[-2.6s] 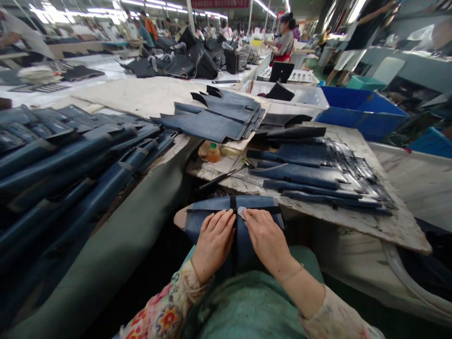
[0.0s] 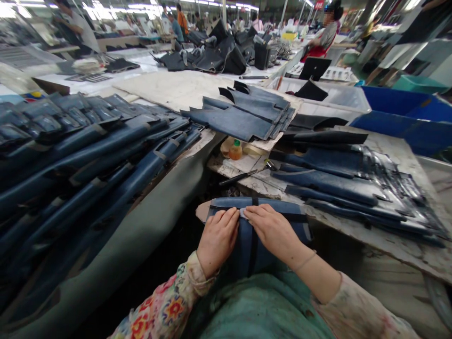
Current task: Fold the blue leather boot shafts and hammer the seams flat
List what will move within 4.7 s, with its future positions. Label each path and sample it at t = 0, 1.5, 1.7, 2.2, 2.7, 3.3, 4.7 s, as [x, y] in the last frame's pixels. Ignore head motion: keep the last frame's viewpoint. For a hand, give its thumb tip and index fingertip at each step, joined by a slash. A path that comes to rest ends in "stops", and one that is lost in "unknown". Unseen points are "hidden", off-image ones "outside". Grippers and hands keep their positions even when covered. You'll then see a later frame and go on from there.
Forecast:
blue leather boot shaft: [253, 234] [267, 231] [264, 230] [257, 229] [259, 231] [259, 233] [256, 231]
hammer with black grip: [246, 175] [248, 173] [249, 172] [238, 202] [224, 229] [231, 239] [265, 229]
small white-tipped folding tool: [244, 214] [266, 225] [263, 225] [264, 244] [271, 250] [280, 240] [277, 237]
left hand: [235, 225]/[240, 212] [238, 183]/[236, 179] [242, 180]/[240, 176] [223, 216]/[217, 225] [208, 251]/[205, 259] [208, 259]/[205, 264] [243, 245]/[236, 252]
right hand: [251, 220]/[242, 214] [274, 239]/[265, 225] [271, 236]/[262, 223] [277, 257]/[261, 242] [285, 263]/[272, 245] [292, 251]/[281, 231] [290, 252]/[279, 232]

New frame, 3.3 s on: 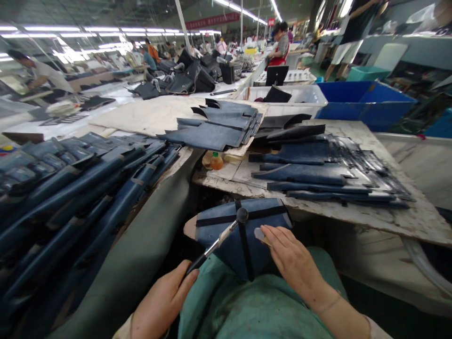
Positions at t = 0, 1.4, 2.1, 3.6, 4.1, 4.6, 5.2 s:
blue leather boot shaft: [242, 233] [239, 232] [239, 231] [205, 228] [227, 89] outside hidden
blue leather boot shaft: [209, 137] [209, 137] [209, 137] [209, 137] [209, 137] [209, 137] [203, 129]
hammer with black grip: [215, 245] [244, 227] [172, 255] hidden hidden [219, 178] [219, 178]
small white-tipped folding tool: [261, 234] [258, 233] [259, 232] [163, 196] hidden outside [257, 219]
left hand: [195, 269]/[195, 276] [225, 248]/[222, 256] [143, 298]/[149, 287] unknown
right hand: [273, 242]/[260, 227] [272, 244]/[259, 228] [273, 241]/[259, 224] [186, 202]/[201, 202] unknown

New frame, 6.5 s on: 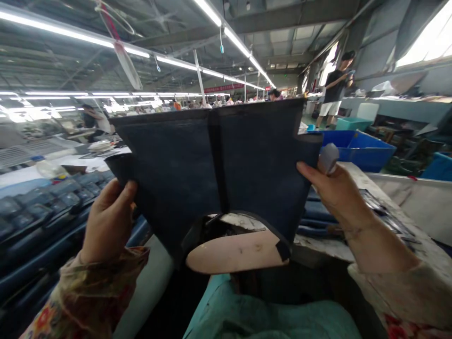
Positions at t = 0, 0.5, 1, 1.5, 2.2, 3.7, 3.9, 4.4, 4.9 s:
blue leather boot shaft: [215, 169] [182, 224] [178, 213] [240, 254] [246, 270] [239, 263] [241, 261] [235, 256] [232, 256]
small white-tipped folding tool: [328, 161] [240, 185] [251, 176] [274, 208] [278, 237] [293, 270] [308, 228] [279, 234] [263, 241]
left hand: [139, 181]/[144, 177] [144, 254]/[144, 248] [143, 251]/[143, 240] [204, 281]/[205, 263] [226, 251]/[229, 236] [275, 252]/[277, 242] [285, 254]/[283, 241] [278, 252]/[278, 239] [254, 256]/[259, 244]
right hand: [294, 168]/[294, 160] [233, 193]/[249, 197] [238, 183]/[255, 190] [275, 217]/[284, 222] [283, 242]/[272, 231] [297, 267]/[286, 253] [304, 240]/[303, 223] [286, 244]/[281, 235] [267, 251]/[261, 243]

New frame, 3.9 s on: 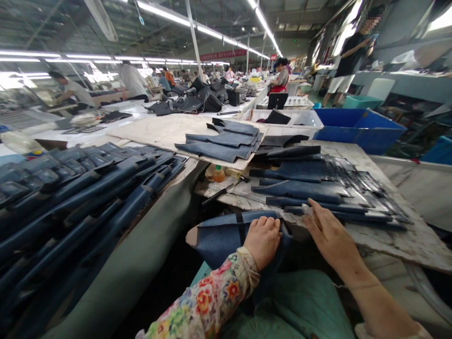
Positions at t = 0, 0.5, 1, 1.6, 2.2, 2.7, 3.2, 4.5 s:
small white-tipped folding tool: [309, 211] [278, 215] [260, 222] [243, 225] [240, 229] [240, 230] [239, 229] [235, 226]
left hand: [282, 235]/[281, 223] [274, 233]/[275, 221] [250, 236]/[256, 225] [229, 249]/[233, 233] [229, 244]/[229, 228] [226, 245]/[228, 229] [232, 236]/[236, 234] [220, 243]/[225, 230]
right hand: [303, 222]/[303, 206] [284, 226]/[279, 217] [264, 232]/[257, 224] [249, 235]/[242, 225] [247, 235]/[240, 229] [248, 236]/[242, 230] [246, 234]/[238, 230] [245, 232]/[234, 225]

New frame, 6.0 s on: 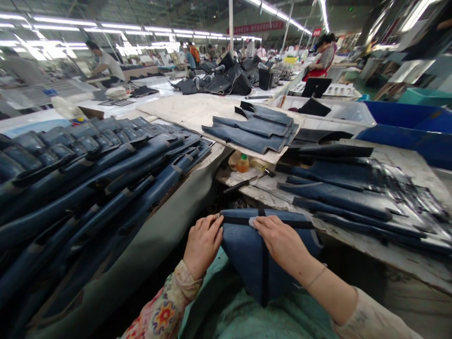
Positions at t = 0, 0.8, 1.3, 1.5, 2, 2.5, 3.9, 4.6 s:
hammer with black grip: [248, 182] [253, 176] [237, 226] [229, 226] [237, 246] [237, 239] [207, 252] [227, 216]
small white-tipped folding tool: [254, 222] [264, 235] [268, 243] [269, 243] [268, 245] [269, 243] [269, 244] [273, 247]
left hand: [221, 229]/[223, 218] [248, 186]/[245, 182] [219, 238]/[215, 245] [213, 250]/[214, 260] [216, 264]/[215, 275] [219, 261]/[221, 270] [190, 277]/[190, 278] [215, 230]/[221, 242]
right hand: [263, 232]/[250, 224] [276, 249]/[263, 235] [282, 259]/[268, 241] [282, 259]/[269, 243] [282, 260]/[268, 243] [281, 259]/[268, 243] [279, 260]/[268, 243] [283, 260]/[273, 242]

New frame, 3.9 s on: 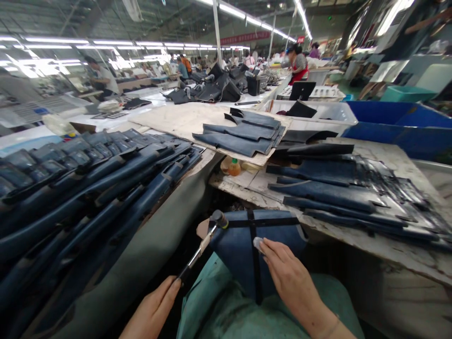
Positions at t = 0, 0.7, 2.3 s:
hammer with black grip: [198, 255] [218, 220] [260, 274]
small white-tipped folding tool: [258, 244] [262, 246] [289, 226]
left hand: [182, 281]/[183, 283] [205, 234]/[213, 245] unknown
right hand: [269, 259]/[258, 243] [272, 259]/[262, 241] [276, 235]/[270, 225]

